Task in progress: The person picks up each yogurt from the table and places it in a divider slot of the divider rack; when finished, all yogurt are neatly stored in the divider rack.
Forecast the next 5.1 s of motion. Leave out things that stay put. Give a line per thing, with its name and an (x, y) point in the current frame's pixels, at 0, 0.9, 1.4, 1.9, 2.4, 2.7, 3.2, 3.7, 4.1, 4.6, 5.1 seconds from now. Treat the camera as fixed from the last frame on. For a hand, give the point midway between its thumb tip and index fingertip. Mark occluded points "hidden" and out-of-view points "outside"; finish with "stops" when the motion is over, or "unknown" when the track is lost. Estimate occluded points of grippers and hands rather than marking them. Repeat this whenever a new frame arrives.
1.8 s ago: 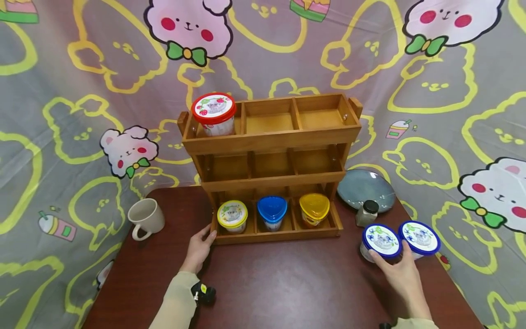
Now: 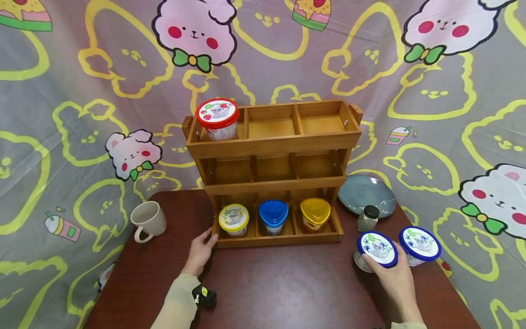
blue-lidded round yogurt tub: (376, 252) (350, 268) (350, 232) (342, 184) (313, 109) (290, 92) (280, 105) (272, 115) stops
right hand: (383, 250) (355, 263) (355, 228) (345, 180) (315, 96) (290, 78) (278, 92) (271, 107) (272, 107) (273, 107) (305, 88)

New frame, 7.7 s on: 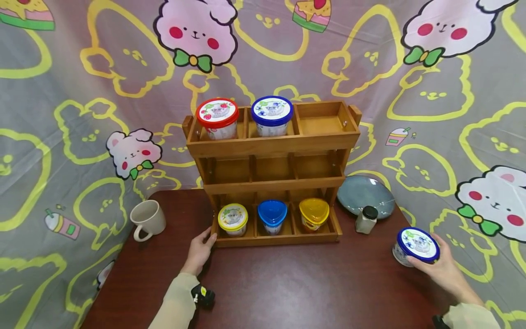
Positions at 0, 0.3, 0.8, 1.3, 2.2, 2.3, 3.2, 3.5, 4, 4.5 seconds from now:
blue-lidded round yogurt tub: (415, 248) (416, 248) (417, 249) (410, 263) (348, 273) (343, 272) (360, 198) (370, 152) (355, 105) (338, 97)
right hand: (425, 246) (426, 245) (426, 247) (419, 260) (353, 271) (349, 270) (371, 200) (379, 153) (364, 100) (344, 89)

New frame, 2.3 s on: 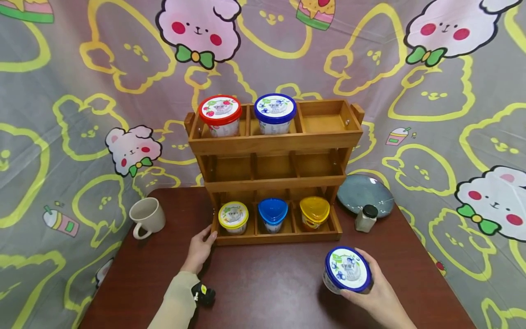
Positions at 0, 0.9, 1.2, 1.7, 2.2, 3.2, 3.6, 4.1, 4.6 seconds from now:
blue-lidded round yogurt tub: (346, 271) (367, 196) (377, 150) (362, 103) (344, 96) (330, 113) stops
left hand: (213, 228) (213, 228) (213, 228) (213, 229) (213, 229) (213, 229) (213, 229) (212, 229) (195, 210)
right hand: (350, 268) (375, 199) (384, 152) (369, 98) (349, 88) (333, 105) (334, 107) (353, 97) (380, 142)

